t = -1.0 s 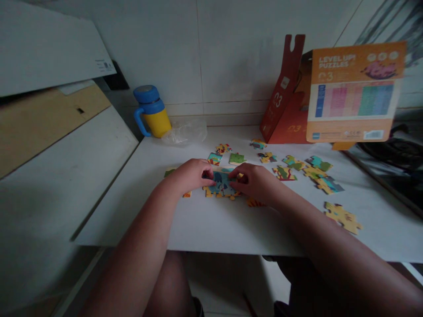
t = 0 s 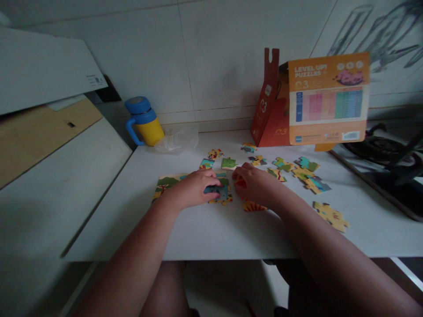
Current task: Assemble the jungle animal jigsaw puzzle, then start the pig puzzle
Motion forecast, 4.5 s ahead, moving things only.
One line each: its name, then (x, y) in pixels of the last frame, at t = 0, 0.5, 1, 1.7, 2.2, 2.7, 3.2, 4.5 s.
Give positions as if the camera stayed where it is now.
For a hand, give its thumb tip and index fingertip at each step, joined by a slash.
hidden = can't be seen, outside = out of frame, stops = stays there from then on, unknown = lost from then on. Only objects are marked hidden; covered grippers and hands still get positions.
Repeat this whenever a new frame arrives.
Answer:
left hand: (218, 196)/(221, 189) (217, 195)/(219, 190) (218, 196)/(219, 190) (217, 195)/(218, 189) (216, 195)/(217, 192) (216, 200)/(216, 191) (215, 199)/(216, 191) (179, 172)/(167, 175)
right hand: (241, 187)/(235, 180) (231, 191)/(227, 188) (231, 190)/(227, 188) (232, 191)/(229, 188) (228, 202)/(227, 189) (224, 203)/(225, 188) (226, 200)/(226, 187) (260, 170)/(269, 165)

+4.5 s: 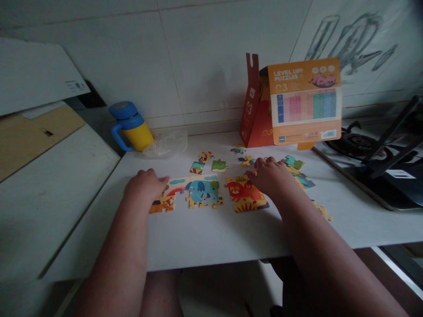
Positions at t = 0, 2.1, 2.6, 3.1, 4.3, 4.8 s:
orange tiger puzzle piece: (206, 157) (201, 158) hidden hidden (180, 203) (179, 204)
left hand: (168, 177)/(157, 181) (175, 175)/(170, 177) stops
right hand: (249, 171)/(257, 166) (199, 157)/(205, 155) unknown

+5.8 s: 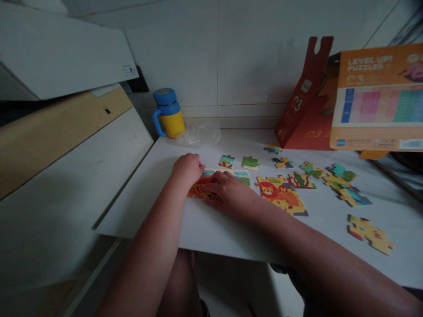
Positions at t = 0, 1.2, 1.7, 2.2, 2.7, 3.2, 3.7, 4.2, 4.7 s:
right hand: (208, 202)/(203, 191) (213, 197)/(210, 195) (214, 197)/(212, 193) (213, 196)/(211, 194) (211, 200)/(212, 201) (211, 200)/(210, 201) (211, 201)/(210, 201) (210, 203)/(210, 205) (206, 218)/(209, 217)

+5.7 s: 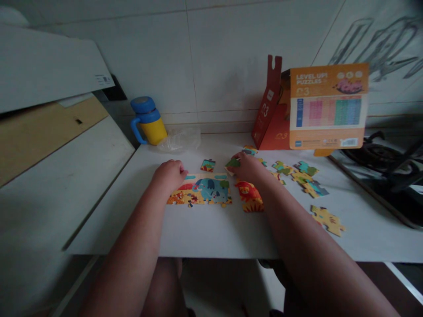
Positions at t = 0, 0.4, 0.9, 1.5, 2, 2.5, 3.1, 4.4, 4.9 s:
blue elephant puzzle piece: (222, 195) (222, 195) (220, 196) (211, 193) stops
green treetop puzzle piece: (233, 164) (228, 164) (232, 167) (223, 176) (221, 178) (221, 179) (226, 178) stops
tree branch puzzle piece: (278, 178) hidden hidden hidden hidden hidden hidden (267, 177) (264, 176)
assembled elephant and tiger puzzle section: (187, 187) (187, 187) (186, 184) (179, 185) stops
left hand: (185, 172)/(183, 175) (193, 171)/(192, 174) (228, 205)/(230, 202) (205, 180)/(208, 178) (205, 182)/(209, 179) (205, 181)/(209, 178) (203, 179)/(206, 178) (203, 177)/(205, 171) (203, 177)/(205, 172)
right hand: (229, 169)/(234, 160) (232, 161)/(232, 160) (234, 164)/(231, 159) (228, 173)/(224, 169) (225, 175)/(226, 172) (223, 175)/(226, 172) (244, 161)/(243, 163) (268, 180)/(273, 172) (262, 176)/(271, 162)

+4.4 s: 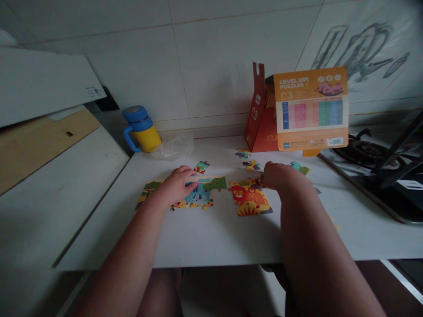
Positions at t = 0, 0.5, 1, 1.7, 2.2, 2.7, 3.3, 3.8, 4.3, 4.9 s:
tree branch puzzle piece: (260, 180) (257, 178) (257, 175) (254, 161) (207, 166) (205, 170) (198, 164) (217, 190) (218, 196) (218, 198)
left hand: (197, 183)/(199, 176) (197, 183)/(199, 177) (197, 183)/(199, 177) (197, 183)/(199, 177) (202, 171)/(202, 174) (202, 171)/(198, 174) (206, 173)/(208, 167) (203, 183)/(201, 183) (207, 194)/(205, 194) (210, 197)/(213, 198)
right hand: (263, 183)/(267, 174) (257, 179)/(265, 164) (256, 176)/(264, 164) (253, 165)/(255, 158) (213, 165)/(213, 160) (232, 175)/(236, 174) (204, 168)/(209, 172) (223, 186)/(229, 196) (222, 191)/(232, 199) (226, 192)/(235, 197)

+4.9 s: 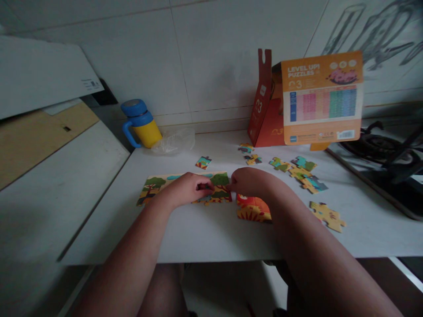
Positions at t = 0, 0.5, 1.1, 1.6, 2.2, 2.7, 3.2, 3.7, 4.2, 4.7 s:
blue elephant puzzle piece: (206, 197) (206, 197) (206, 197) (206, 197) (206, 197) (206, 197) (203, 195) (203, 192) (203, 188) (204, 188)
teal and red puzzle piece: (204, 162) (204, 162) (204, 162) (210, 160) (213, 157) (228, 154) (237, 155) stops
assembled lion puzzle section: (254, 205) (254, 205) (254, 205) (254, 205) (254, 205) (254, 205) (253, 203) (256, 204) (251, 212) (248, 237)
left hand: (211, 193)/(215, 193) (209, 191)/(212, 192) (196, 175)/(203, 169) (202, 178)/(206, 170) (208, 196)/(207, 179) (204, 208)/(209, 182) (205, 206)/(210, 184) (206, 202)/(211, 179) (205, 198)/(209, 178) (207, 198)/(209, 179)
right hand: (228, 188)/(237, 193) (226, 189)/(233, 190) (199, 181)/(197, 168) (205, 175)/(204, 168) (216, 168)/(221, 161) (218, 164)/(223, 162) (251, 212)/(248, 190) (260, 226)/(256, 191) (269, 229)/(260, 201) (272, 263)/(253, 222)

